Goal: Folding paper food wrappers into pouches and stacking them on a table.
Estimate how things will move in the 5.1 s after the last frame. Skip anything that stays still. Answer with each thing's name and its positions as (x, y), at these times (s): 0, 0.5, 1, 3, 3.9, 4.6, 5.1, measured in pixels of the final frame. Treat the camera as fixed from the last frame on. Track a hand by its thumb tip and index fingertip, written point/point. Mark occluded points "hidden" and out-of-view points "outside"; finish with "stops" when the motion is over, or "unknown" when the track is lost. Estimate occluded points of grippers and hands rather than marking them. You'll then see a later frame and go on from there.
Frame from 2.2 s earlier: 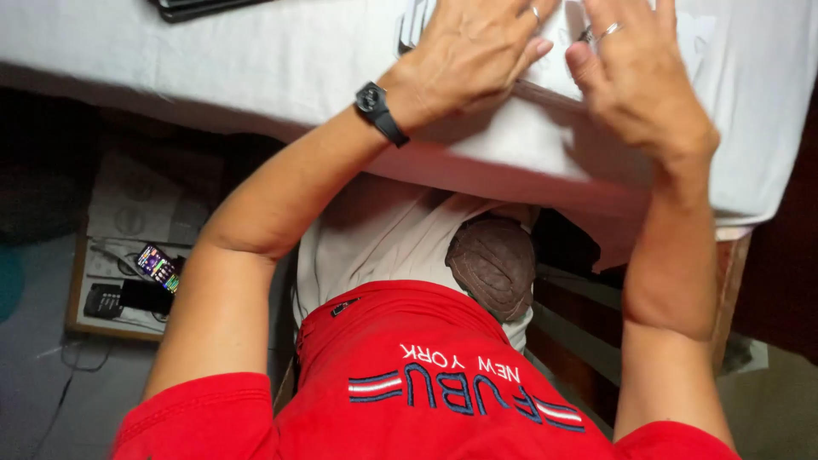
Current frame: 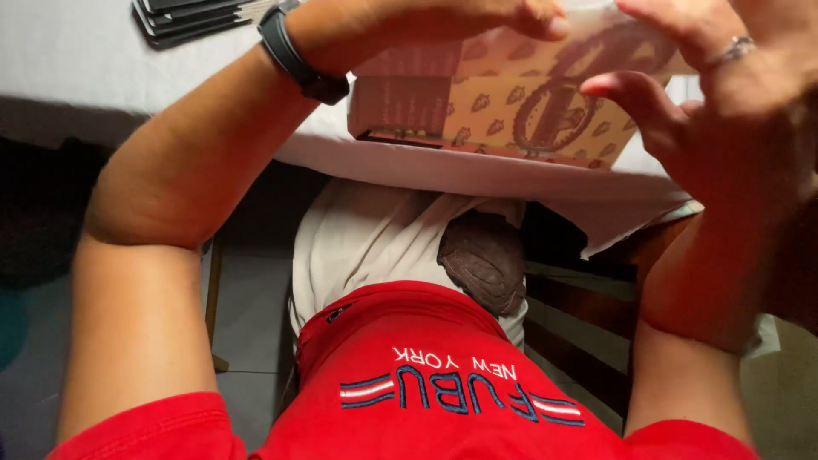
bunch of folded paper wrappers: (511, 102) (523, 179) (535, 209) (544, 189) (534, 144) (546, 137) (562, 225)
right hand: (592, 78)/(648, 6) (626, 213)/(608, 228) (629, 186)/(615, 220) (595, 203)/(592, 204) (566, 118)/(606, 91) (584, 153)/(603, 169) (605, 230)/(597, 238)

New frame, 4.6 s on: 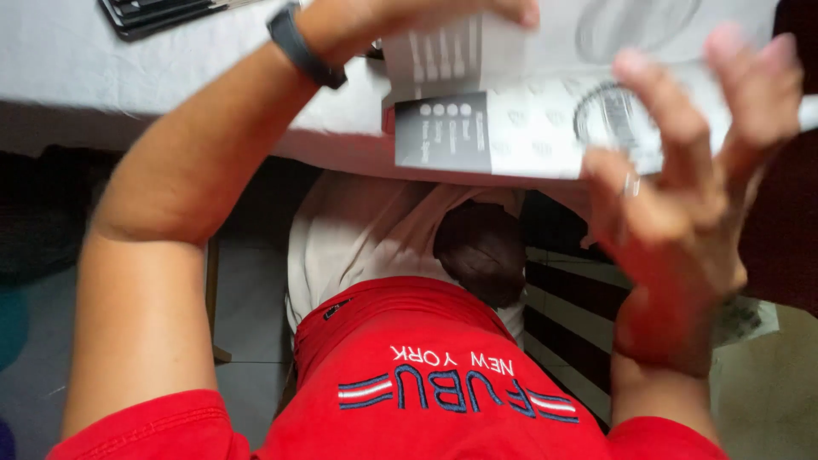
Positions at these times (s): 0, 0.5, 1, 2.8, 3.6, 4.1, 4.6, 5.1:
bunch of folded paper wrappers: (543, 130) (561, 224) (531, 152) (527, 174) (506, 163) (541, 239) (523, 153) (510, 155)
right hand: (584, 148)/(604, 164) (606, 230)/(598, 237) (573, 114)/(589, 118) (589, 144)/(605, 168) (565, 140)/(597, 125) (616, 246)/(603, 256) (571, 132)/(605, 135) (554, 137)/(591, 104)

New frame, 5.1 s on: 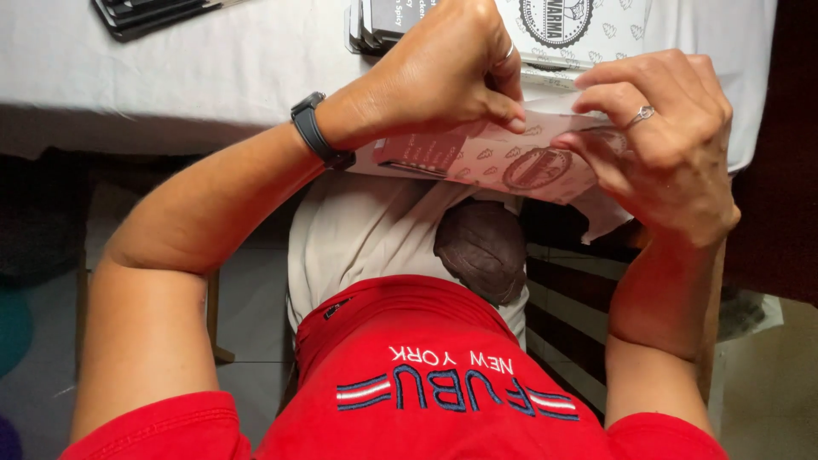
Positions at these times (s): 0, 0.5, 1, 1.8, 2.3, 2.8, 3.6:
stack of printed shawarma wrappers: (537, 69) (537, 69) (537, 69) (537, 69) (537, 69) (537, 69) (509, 36)
bunch of folded paper wrappers: (505, 156) (529, 172) (516, 200) (522, 154) (542, 161) (560, 187) hidden
right hand: (548, 138)/(584, 104) (575, 243)/(583, 250) (591, 180)/(595, 179) (559, 128)/(592, 96) (575, 236)/(575, 255) (621, 291)/(684, 125) (560, 134)/outside

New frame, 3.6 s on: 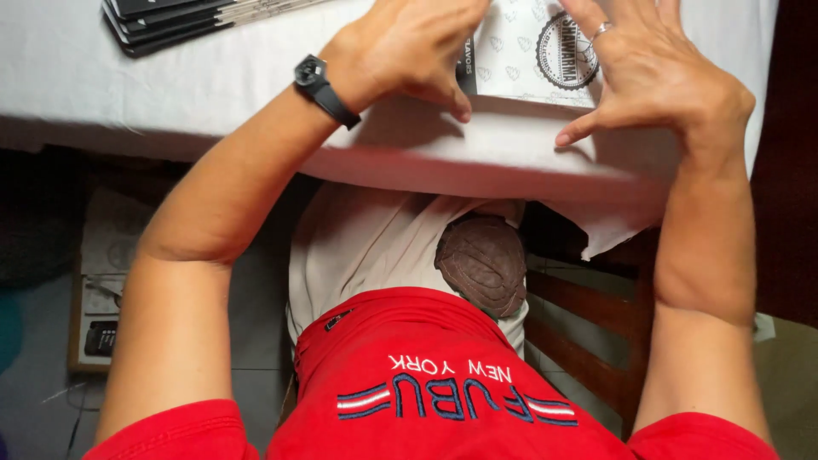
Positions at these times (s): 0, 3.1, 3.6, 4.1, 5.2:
stack of printed shawarma wrappers: (518, 57) hidden hidden (553, 92) (553, 92)
bunch of folded paper wrappers: hidden (506, 124) (527, 182) (552, 211) (517, 164)
printed paper wrapper: hidden hidden hidden (577, 29) (564, 51)
left hand: (464, 124)/(468, 22) (587, 86)/(545, 78) unknown
right hand: (563, 151)/(553, 1) (585, 76)/(643, 45) (583, 244)/(573, 263) (633, 232)/(603, 251) (558, 147)/(585, 114)

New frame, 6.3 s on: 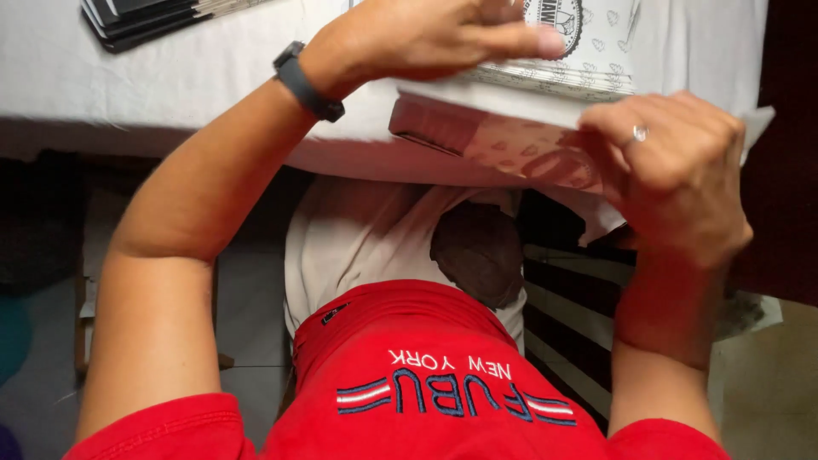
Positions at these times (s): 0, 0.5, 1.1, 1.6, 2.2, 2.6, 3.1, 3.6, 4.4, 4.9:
bunch of folded paper wrappers: (524, 143) (511, 147) (515, 175) (518, 213) (494, 155) (501, 150) (519, 163) (520, 192) (497, 133) (533, 198)
printed paper wrapper: (562, 28) (542, 28) hidden hidden hidden hidden hidden hidden hidden hidden
left hand: (548, 64)/(483, 54) (516, 112)/(508, 105) unknown
right hand: (575, 120)/(596, 134) (549, 126)/(577, 84) (563, 229)/(571, 245) (592, 173)/(597, 190) (537, 134)/(557, 88) (533, 136)/(571, 91) (560, 222)/(570, 239) (595, 189)/(613, 175) (533, 115)/(577, 92) (583, 236)/(581, 255)

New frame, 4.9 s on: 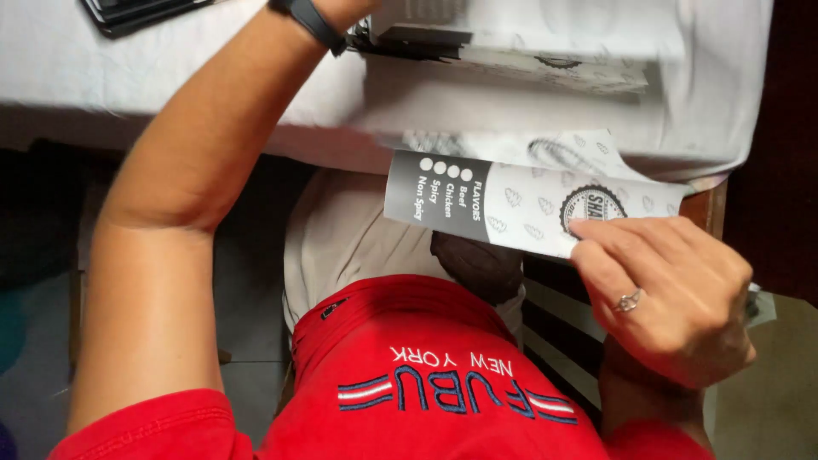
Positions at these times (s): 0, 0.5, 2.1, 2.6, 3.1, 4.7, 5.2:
stack of printed shawarma wrappers: (518, 61) (518, 61) (518, 61) (497, 30) (505, 32) (506, 40) (506, 40)
bunch of folded paper wrappers: (537, 198) (524, 151) (615, 47) hidden hidden hidden hidden
right hand: (587, 239)/(584, 257) (577, 121)/(604, 135) (748, 78)/outside (541, 136)/outside (568, 106)/outside (658, 48)/outside (687, 28)/outside

